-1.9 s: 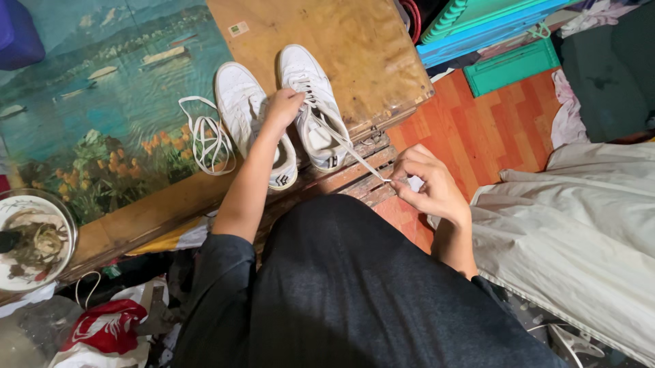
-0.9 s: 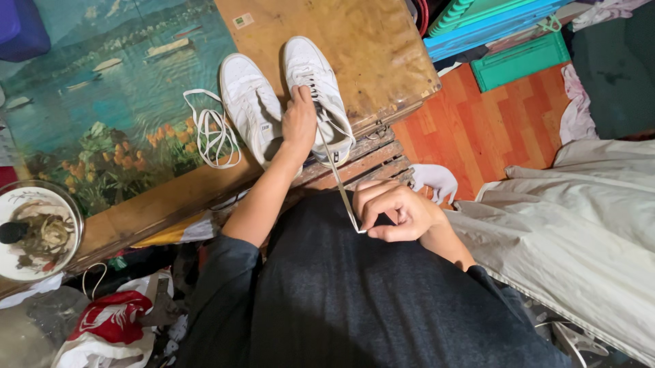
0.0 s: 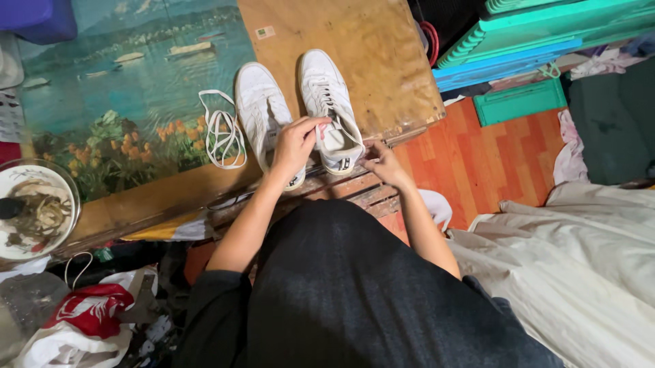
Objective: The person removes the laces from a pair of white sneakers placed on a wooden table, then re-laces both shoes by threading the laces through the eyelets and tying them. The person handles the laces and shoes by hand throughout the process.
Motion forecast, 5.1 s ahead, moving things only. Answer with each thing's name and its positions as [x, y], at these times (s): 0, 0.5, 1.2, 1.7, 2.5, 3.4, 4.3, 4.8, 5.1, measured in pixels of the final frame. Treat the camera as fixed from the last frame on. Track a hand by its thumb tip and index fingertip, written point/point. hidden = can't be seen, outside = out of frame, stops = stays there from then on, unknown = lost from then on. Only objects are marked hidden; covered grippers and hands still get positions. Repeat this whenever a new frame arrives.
white shoelace: [333, 114] [340, 113] [352, 74] [348, 70] [359, 61] [341, 80] [344, 80] [331, 93] [328, 97]
left hand: [316, 130]/[327, 120] [324, 119]/[322, 112] [352, 53]/[347, 43] [339, 67]/[372, 27] [353, 66]/[350, 64] [339, 61]/[337, 54] [292, 74]/[284, 72] [231, 91]/[225, 91] [222, 97]/[214, 98]
right hand: [362, 161]/[361, 148] [389, 139]/[385, 138] [357, 50]/[350, 44] [363, 53]/[359, 62] [359, 24]/[350, 25] [358, 84]/[353, 62] [406, 73]/[401, 66] [436, 84]/[432, 78] [442, 88]/[437, 84]

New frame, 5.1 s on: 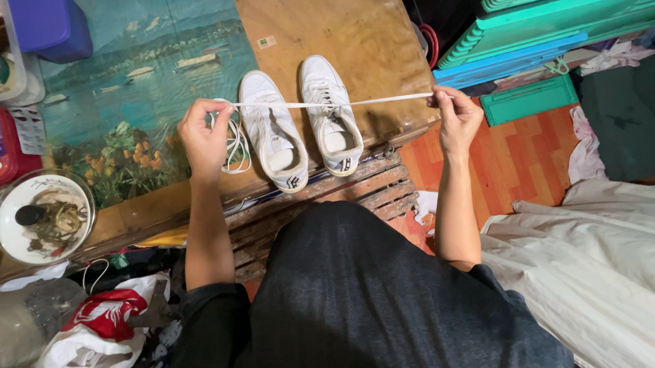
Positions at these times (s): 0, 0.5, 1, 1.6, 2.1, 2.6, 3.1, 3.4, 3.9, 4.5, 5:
left hand: [229, 108]/[222, 109] [203, 117]/[198, 119] [189, 127]/[185, 128] [205, 139]/[201, 138] [315, 119]/[313, 104] [311, 113]/[308, 112] [308, 116]/[301, 113] [334, 103]/[335, 104] [331, 92]/[335, 92] [323, 95]/[325, 87] [329, 102]/[334, 93]
right hand: [442, 91]/[437, 88] [459, 96]/[454, 94] [464, 108]/[460, 106] [447, 110]/[442, 111] [349, 127]/[355, 115] [362, 117]/[364, 117] [366, 114]/[366, 114] [362, 94]/[359, 97] [355, 87]/[350, 86] [344, 92]/[340, 82] [340, 96]/[335, 84]

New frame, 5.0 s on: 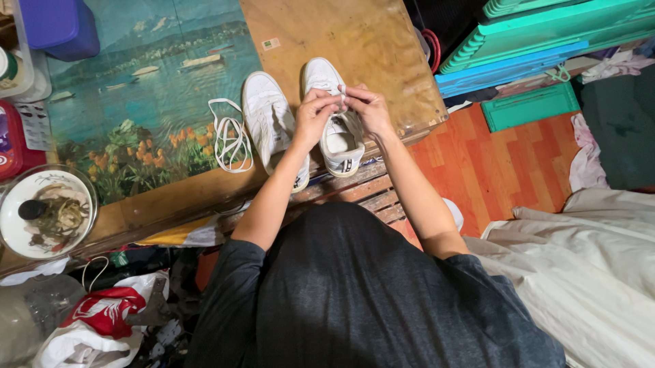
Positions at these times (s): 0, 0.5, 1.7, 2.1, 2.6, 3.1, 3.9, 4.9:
left hand: [335, 106]/[339, 98] [338, 113]/[327, 96] [332, 114]/[338, 106] [331, 110]/[333, 107] [335, 110]/[338, 112] [334, 105]/[336, 105] [309, 98]/[309, 97] [310, 95]/[309, 93]
right hand: [345, 101]/[341, 89] [346, 110]/[341, 107] [345, 107]/[345, 88] [343, 109]/[344, 95] [344, 116]/[340, 106] [346, 108]/[346, 106] [369, 128]/[371, 126] [372, 138]/[375, 138]

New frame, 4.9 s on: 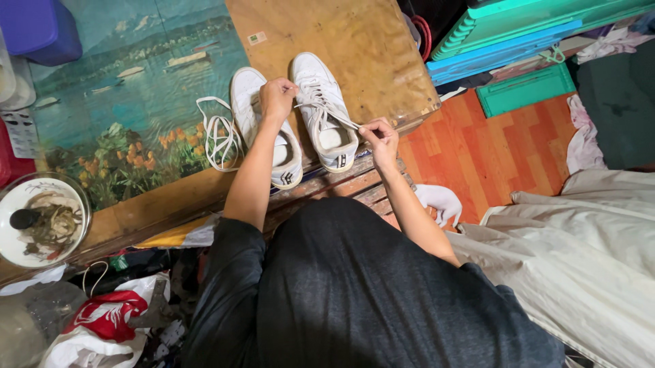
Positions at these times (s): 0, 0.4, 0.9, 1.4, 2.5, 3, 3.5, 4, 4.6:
white sneaker: [323, 111] [323, 111] [309, 111] [303, 114] [279, 119] stops
white sneaker: [256, 121] [256, 121] [253, 128] [241, 140] [201, 143] [150, 182] stops
white shoelace: [321, 105] [317, 105] [262, 115] stops
white shoelace: [220, 137] [220, 137] [220, 137] [220, 137] [214, 132] [237, 115] [258, 117] [264, 112] [269, 116]
left hand: [295, 89]/[294, 88] [295, 85]/[287, 77] [294, 165]/[283, 156] [284, 180]/[281, 166] [226, 139]/[221, 137] [238, 121]/[235, 105] [255, 124]/[250, 111] [244, 112]/[244, 100] [249, 119]/[248, 107]
right hand: [360, 130]/[363, 130] [355, 131]/[358, 119] [325, 159]/[322, 144] [328, 153]/[324, 140] [260, 169]/[251, 158] [260, 115]/[249, 107] [295, 116]/[285, 111] [303, 115]/[295, 110] [292, 113]/[285, 102]

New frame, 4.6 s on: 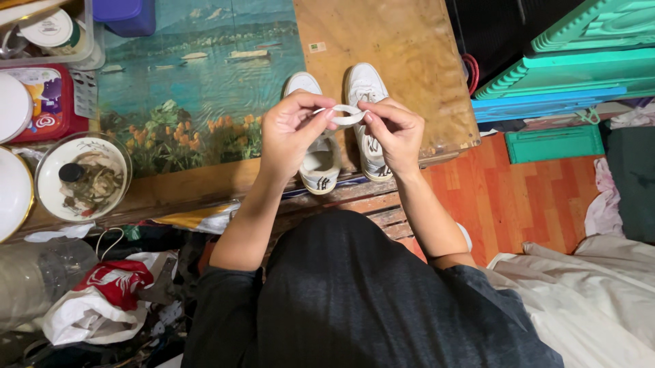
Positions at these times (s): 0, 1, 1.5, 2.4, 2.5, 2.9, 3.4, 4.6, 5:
white shoelace: [346, 114] [323, 139] [333, 151] [323, 128] [323, 127] [305, 136] [303, 138] [301, 68] [277, 73]
left hand: [328, 113]/[331, 101] [261, 142]/[260, 136] [314, 153]/[318, 146] [181, 161]/[172, 159] [179, 163]/[170, 162] [120, 179]/[113, 181] [94, 201]/[89, 203] [287, 78]/[285, 72] [295, 90]/[292, 84]
right hand: [366, 116]/[362, 104] [395, 132]/[394, 101] [348, 155]/[342, 151] [456, 96]/[456, 87] [464, 92]/[464, 84] [472, 94]/[473, 85] [507, 78]/[506, 70] unknown

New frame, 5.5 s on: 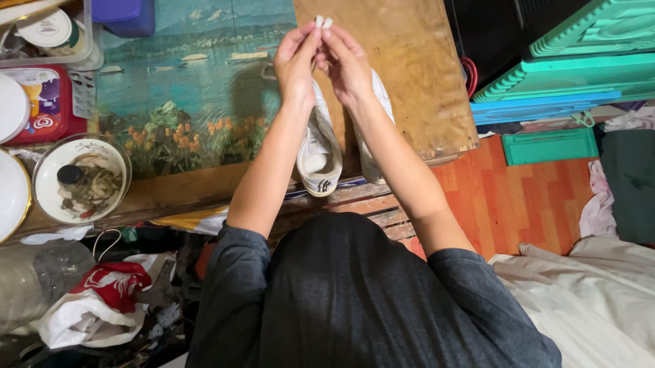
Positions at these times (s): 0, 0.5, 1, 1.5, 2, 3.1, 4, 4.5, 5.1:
white shoelace: [319, 31] [298, 64] [287, 71] [289, 88] [289, 91] [288, 94] [287, 93] [289, 91] [286, 82]
left hand: [316, 35]/[313, 28] [286, 67]/[286, 62] [256, 52]/[253, 42] [321, 120]/[315, 117] [320, 125]/[314, 121] [320, 124]/[316, 123] [319, 124]/[317, 124] [316, 129]/[311, 129] [296, 95]/[305, 89]
right hand: [328, 36]/[324, 30] [344, 51]/[342, 49] [356, 50]/[358, 44] [330, 105]/[332, 102] [327, 112]/[330, 109] [326, 117]/[327, 114] [323, 119]/[326, 112] [320, 134]/[329, 108] [311, 96]/[307, 97]

